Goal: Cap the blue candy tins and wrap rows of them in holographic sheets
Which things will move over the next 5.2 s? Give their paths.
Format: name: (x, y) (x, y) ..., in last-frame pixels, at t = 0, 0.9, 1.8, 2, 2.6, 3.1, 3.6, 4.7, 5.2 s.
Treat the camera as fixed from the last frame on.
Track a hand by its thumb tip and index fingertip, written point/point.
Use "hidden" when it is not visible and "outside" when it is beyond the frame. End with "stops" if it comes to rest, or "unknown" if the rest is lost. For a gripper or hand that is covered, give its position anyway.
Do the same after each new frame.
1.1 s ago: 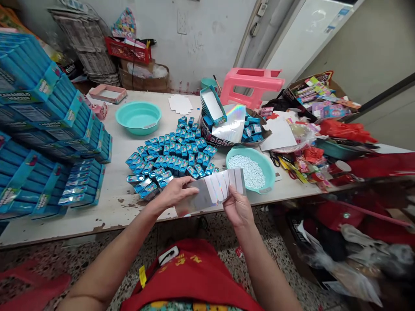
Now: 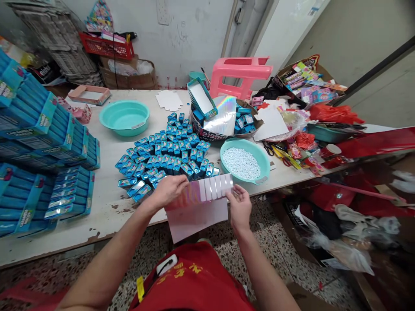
holographic sheet with white back: (200, 206) (195, 179) (184, 163) (184, 163) (182, 165) (184, 160) stops
blue candy tin: hidden hidden (127, 184) (127, 184) (121, 189) (114, 184) (122, 188) hidden hidden
left hand: (189, 186)/(188, 192) (181, 164)/(181, 164) (124, 190)/(122, 181) (125, 189)/(125, 181) (114, 195)/(120, 186) (121, 184)/(111, 181) (122, 192)/(124, 180) (140, 193)/(128, 183) unknown
right hand: (229, 193)/(236, 185) (193, 152)/(192, 154) (173, 146)/(173, 147) (173, 146)/(173, 147) (172, 147)/(172, 148) (151, 169)/(146, 166) (140, 200)/(128, 181) (141, 199)/(132, 181) (195, 105)/(198, 101)

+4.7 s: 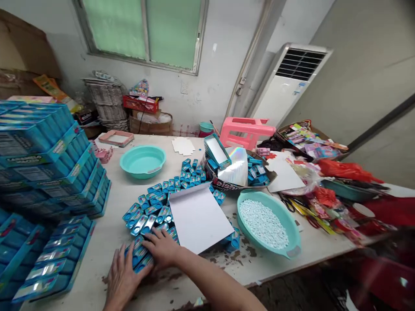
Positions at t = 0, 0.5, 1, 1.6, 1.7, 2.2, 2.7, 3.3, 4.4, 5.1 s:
stack of blue display trays: (217, 152) (216, 150) (226, 149) (220, 162) (225, 158) (225, 167) stops
blue display tray: hidden hidden hidden (265, 142) (260, 137) (179, 173) (80, 294) (92, 289) (114, 283) (117, 284)
blue display tray: hidden hidden hidden (253, 158) (252, 153) (198, 179) (198, 181) (192, 188) stops
bunch of blue candy tins: hidden hidden hidden hidden hidden hidden (139, 256) (140, 255) (114, 232) (114, 229)
right hand: (147, 274)/(141, 244) (214, 157)/(216, 153) (227, 156)/(227, 162) (250, 159)/(248, 166) (250, 157)/(250, 165) (200, 186)/(198, 190) (193, 196)/(196, 192) (151, 305)/(147, 305) (136, 284)/(141, 274) (137, 285)/(133, 277)

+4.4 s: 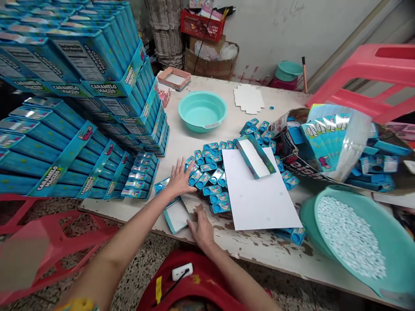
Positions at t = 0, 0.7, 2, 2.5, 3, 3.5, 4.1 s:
blue display tray: (176, 214) (177, 215) (185, 209) (184, 187) stops
blue display tray: (255, 156) (255, 156) (255, 156) (255, 156) (253, 154) (176, 204) (176, 205)
bunch of blue candy tins: (175, 177) (182, 182) (184, 197) (201, 185) stops
bunch of blue candy tins: hidden hidden (222, 200) (222, 203) (217, 205) (151, 187) (168, 180)
left hand: (193, 190)/(191, 164) (185, 195)/(178, 158) (179, 195)/(165, 185) (227, 211)/(223, 191) (224, 217)/(216, 195) (150, 196)/(134, 165) (175, 191)/(178, 168)
right hand: (191, 220)/(194, 215) (191, 221)/(188, 214) (204, 221)/(196, 213) (277, 176)/(279, 167) (265, 165)/(264, 168) (191, 204)/(188, 203) (191, 208)/(188, 206)

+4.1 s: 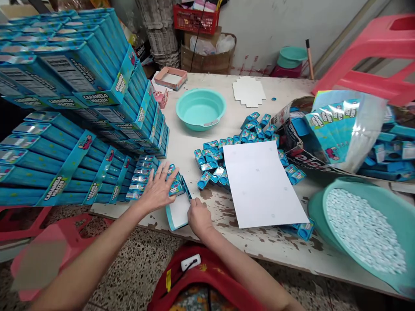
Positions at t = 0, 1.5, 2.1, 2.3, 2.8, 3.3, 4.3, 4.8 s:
bunch of blue candy tins: (211, 176) (218, 176) (215, 178) (211, 182) (215, 199) (216, 205) (212, 200) (211, 200)
left hand: (176, 193)/(177, 169) (223, 177)/(210, 168) (225, 184)/(215, 167) (218, 194)/(214, 170) (215, 210)/(216, 190) (213, 220)/(226, 195) (214, 212)/(214, 188) (214, 211)/(221, 189)
right hand: (193, 208)/(190, 206) (216, 199)/(223, 186) (209, 205)/(218, 189) (202, 211)/(206, 194) (224, 210)/(224, 198) (216, 219)/(224, 197) (212, 212)/(219, 190) (215, 210)/(220, 193)

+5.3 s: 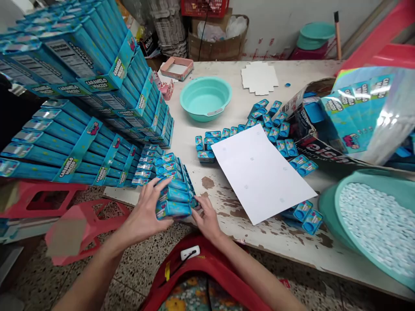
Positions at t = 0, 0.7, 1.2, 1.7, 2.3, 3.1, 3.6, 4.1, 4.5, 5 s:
holographic sheet with white back: (261, 172) (261, 172) (261, 172) (266, 157) (273, 140) stops
stack of blue display trays: (355, 117) (355, 117) (355, 117) (355, 117) (400, 93) (356, 116) stops
blue display tray: (184, 194) (182, 187) (182, 185) (185, 180) stops
blue display tray: hidden hidden hidden hidden hidden (379, 151) (229, 211) stops
bunch of blue candy tins: (305, 216) (305, 216) (305, 216) (305, 216) (305, 216) (305, 216) (305, 216) (306, 206) (306, 204) (315, 229)
left hand: (174, 215)/(172, 180) (163, 191)/(156, 171) (168, 184)/(163, 176) unknown
right hand: (195, 211)/(195, 199) (192, 192)/(194, 180) (186, 182)/(192, 168) (379, 129)/(391, 125) outside (383, 191)/(396, 177) (308, 235)/(330, 220) (303, 224)/(313, 209) (309, 223)/(316, 212) (312, 273)/(305, 265)

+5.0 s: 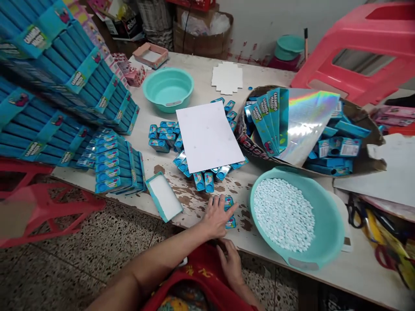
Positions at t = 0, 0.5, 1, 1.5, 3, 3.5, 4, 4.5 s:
bunch of blue candy tins: (228, 213) (156, 190) (159, 183) (156, 181) stops
pair of blue candy tins: (204, 181) (204, 181) (204, 181) (201, 180) (170, 202) (168, 207) (163, 199) (162, 200)
left hand: (227, 231)/(237, 203) (158, 199)/(156, 175) (164, 192)/(164, 172) (211, 190)/(197, 172) (170, 213)/(168, 201) (166, 218)/(165, 210) (179, 186)/(177, 177) (189, 179)/(187, 174)
right hand: (221, 248)/(218, 242) (178, 203)/(176, 200) (183, 206)/(180, 204) (205, 198)/(207, 186) (183, 212)/(182, 206) (182, 212)/(182, 199) (177, 206)/(178, 195) (183, 209)/(182, 202)

